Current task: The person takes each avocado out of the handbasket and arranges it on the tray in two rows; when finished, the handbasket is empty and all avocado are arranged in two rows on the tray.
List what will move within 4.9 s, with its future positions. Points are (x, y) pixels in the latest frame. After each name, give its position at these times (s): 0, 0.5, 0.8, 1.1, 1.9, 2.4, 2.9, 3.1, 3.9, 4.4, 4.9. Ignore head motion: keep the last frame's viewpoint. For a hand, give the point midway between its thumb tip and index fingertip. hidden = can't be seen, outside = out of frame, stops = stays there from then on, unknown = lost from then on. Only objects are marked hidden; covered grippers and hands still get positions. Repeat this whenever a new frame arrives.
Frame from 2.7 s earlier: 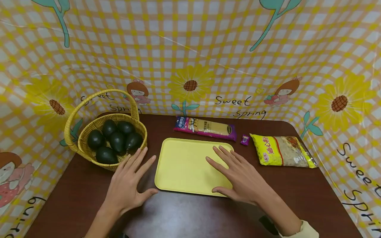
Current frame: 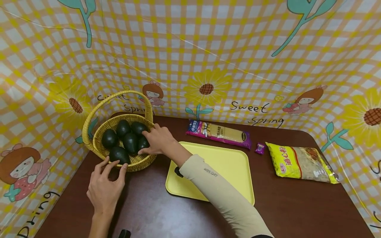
dark green avocado: (144, 143) (143, 144) (143, 144) (143, 144) (146, 138) (149, 137) (156, 138) (160, 140) (171, 146) (177, 149) (180, 149)
right hand: (152, 142) (154, 143) (153, 142) (153, 142) (155, 137) (157, 136) (163, 138) (167, 140) (179, 145) (184, 148) (188, 149)

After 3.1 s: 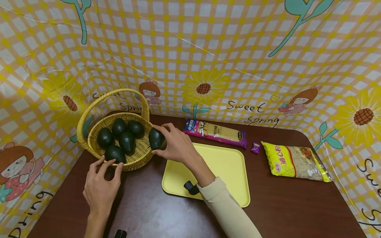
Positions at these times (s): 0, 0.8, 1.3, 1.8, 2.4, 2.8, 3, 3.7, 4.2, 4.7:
dark green avocado: (157, 139) (168, 145) (174, 148) (177, 149) (177, 148) (177, 147) (178, 144) stops
right hand: (164, 139) (176, 145) (181, 147) (185, 148) (185, 148) (183, 145) (180, 143) (167, 139) (153, 139) (149, 141)

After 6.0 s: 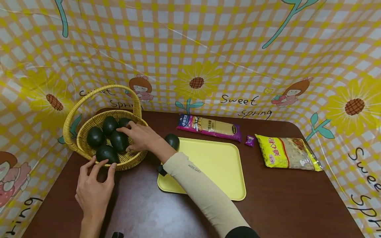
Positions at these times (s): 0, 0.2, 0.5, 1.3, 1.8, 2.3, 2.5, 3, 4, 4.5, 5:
dark green avocado: (119, 141) (119, 142) (119, 142) (119, 142) (120, 139) (123, 137) (124, 137) (129, 136) (144, 138) (153, 142) (162, 141)
right hand: (133, 140) (132, 141) (130, 142) (129, 144) (129, 140) (132, 137) (134, 138) (138, 137) (153, 140) (161, 143) (170, 142)

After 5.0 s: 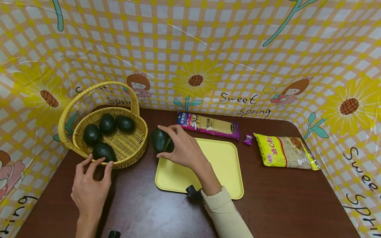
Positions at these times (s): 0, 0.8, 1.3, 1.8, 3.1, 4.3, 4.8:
dark green avocado: (161, 140) (171, 140) (178, 139) (183, 139) (186, 143) stops
right hand: (169, 141) (180, 141) (186, 140) (191, 140) (193, 144) stops

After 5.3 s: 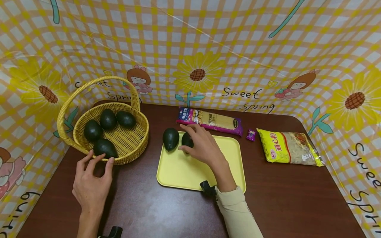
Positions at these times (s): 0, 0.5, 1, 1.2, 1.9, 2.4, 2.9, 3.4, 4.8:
right hand: (190, 136) (177, 139) (158, 145) (152, 147) (133, 149) (127, 149) (119, 151) (114, 152) (115, 153)

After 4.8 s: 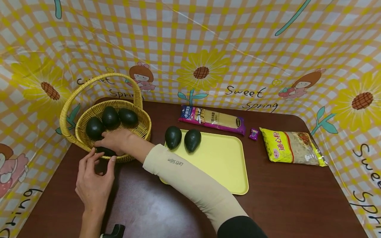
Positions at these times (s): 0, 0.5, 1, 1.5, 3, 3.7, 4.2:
dark green avocado: (107, 150) (114, 146) (120, 138) (125, 132) (149, 134) (163, 137) (173, 137)
right hand: (117, 151) (124, 146) (129, 141) (136, 134) (158, 136) (172, 138) (182, 139)

